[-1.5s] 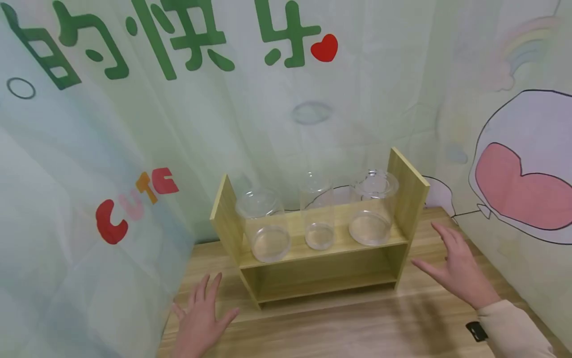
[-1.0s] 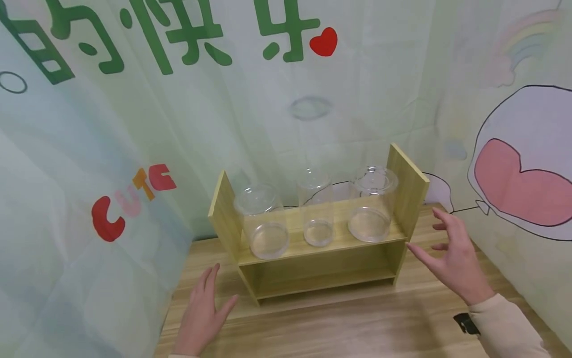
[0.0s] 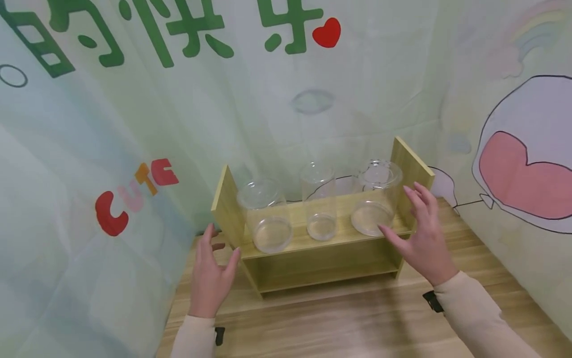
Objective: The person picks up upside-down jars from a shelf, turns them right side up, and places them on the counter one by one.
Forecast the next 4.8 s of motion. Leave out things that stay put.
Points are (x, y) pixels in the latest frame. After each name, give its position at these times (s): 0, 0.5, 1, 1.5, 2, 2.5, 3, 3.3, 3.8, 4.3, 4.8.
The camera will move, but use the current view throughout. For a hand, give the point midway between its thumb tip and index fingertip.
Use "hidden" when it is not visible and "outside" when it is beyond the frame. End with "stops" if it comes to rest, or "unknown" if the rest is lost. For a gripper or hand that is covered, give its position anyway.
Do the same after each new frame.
wide clear plastic jar: (375, 199) (375, 199) (375, 199) (375, 199) (377, 202) (381, 206) (384, 215) (388, 223) (388, 242) (382, 255) (373, 264)
left hand: (216, 236) (214, 222) (214, 217) (215, 217) (215, 217) (213, 218) (214, 218) stops
right hand: (380, 207) (374, 201) (364, 191) (363, 193) (369, 200) (376, 205) (386, 212) (392, 219) (397, 233) (392, 244) (385, 251)

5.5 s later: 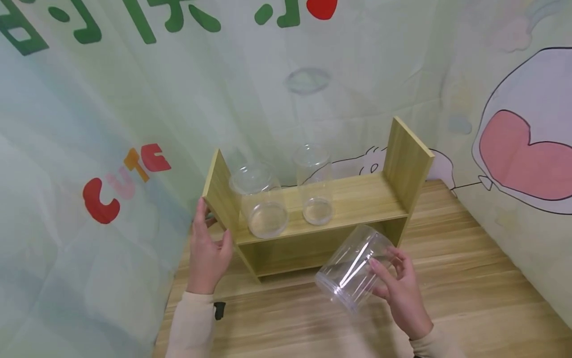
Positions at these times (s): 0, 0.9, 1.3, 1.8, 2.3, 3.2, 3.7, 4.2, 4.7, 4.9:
wide clear plastic jar: (357, 266) (347, 279) (344, 282) (342, 283) (338, 284) (331, 286) (323, 289) (316, 297) (312, 302) (310, 303)
left hand: (207, 214) (236, 255) (266, 278) (296, 295) (314, 302) (315, 303) (306, 299) (306, 303) stops
right hand: (367, 254) (357, 260) (356, 262) (353, 265) (349, 266) (342, 269) (352, 261) (370, 242) (393, 217) (397, 209)

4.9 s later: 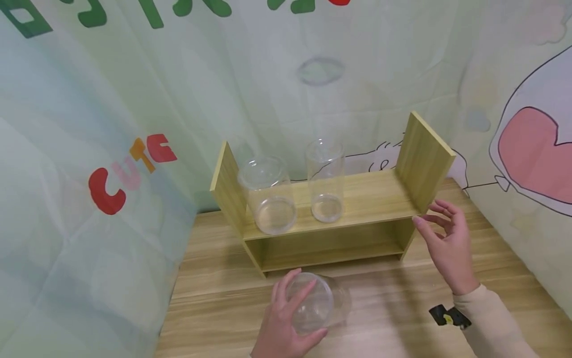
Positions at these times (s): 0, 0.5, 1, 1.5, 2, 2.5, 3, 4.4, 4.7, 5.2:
wide clear plastic jar: (318, 302) (312, 302) (309, 304) stops
left hand: (310, 304) (308, 303) (308, 303) (309, 306) (310, 305) (309, 306) (308, 305) (305, 298) (299, 286) (300, 257)
right hand: (412, 209) (413, 204) (421, 189) (429, 167) (430, 153) stops

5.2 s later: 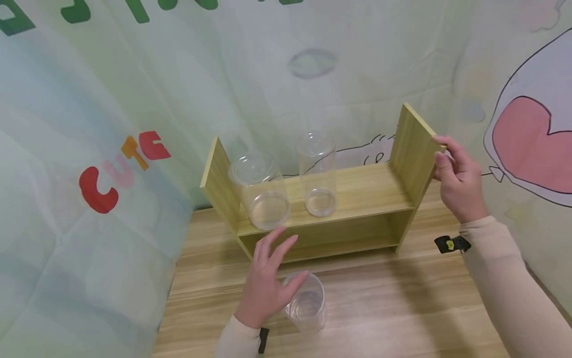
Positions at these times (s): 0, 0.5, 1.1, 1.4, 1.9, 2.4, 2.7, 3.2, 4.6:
tall narrow clear plastic jar: (318, 174) (318, 174) (318, 174) (318, 174) (318, 174) (318, 174) (320, 177) (319, 178) (318, 195)
left hand: (293, 253) (299, 233) (303, 203) (307, 182) (313, 164) (318, 156) (319, 155) (318, 160) (301, 181)

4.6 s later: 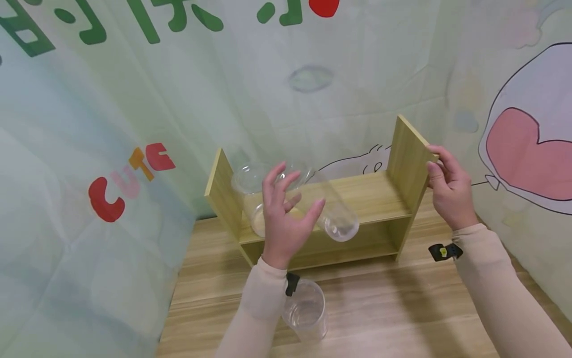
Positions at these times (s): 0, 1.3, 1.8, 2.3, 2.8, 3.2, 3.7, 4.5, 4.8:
tall narrow clear plastic jar: (318, 202) (321, 235) (323, 241) (332, 250) (336, 253) (338, 255) (337, 253) (338, 251) (339, 248)
left hand: (302, 187) (298, 219) (296, 224) (300, 231) (301, 233) (299, 234) (295, 233) (291, 233) (290, 233)
right hand: (414, 155) (413, 155) (413, 154) (415, 154) (425, 167) (432, 197) (388, 228) (366, 244) (367, 242)

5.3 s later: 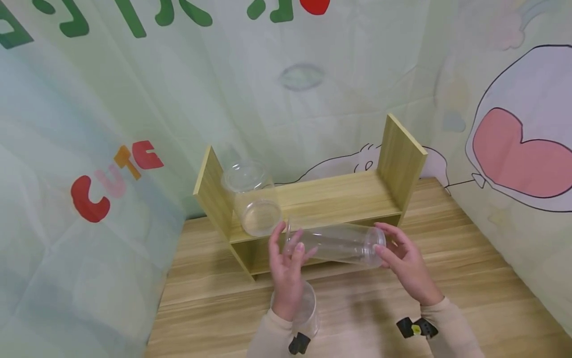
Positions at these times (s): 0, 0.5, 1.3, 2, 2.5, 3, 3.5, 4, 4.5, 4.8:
tall narrow clear plastic jar: (335, 245) (338, 242) (346, 241) (366, 244) (383, 254) (392, 263) (395, 266) (394, 271) stops
left hand: (283, 232) (285, 237) (295, 242) (295, 239) (281, 233) (279, 232) (266, 230) (226, 219) (202, 209) (196, 204)
right hand: (363, 234) (367, 227) (376, 219) (385, 223) (385, 235) (378, 242) (378, 248) (378, 252) (378, 255) (377, 257)

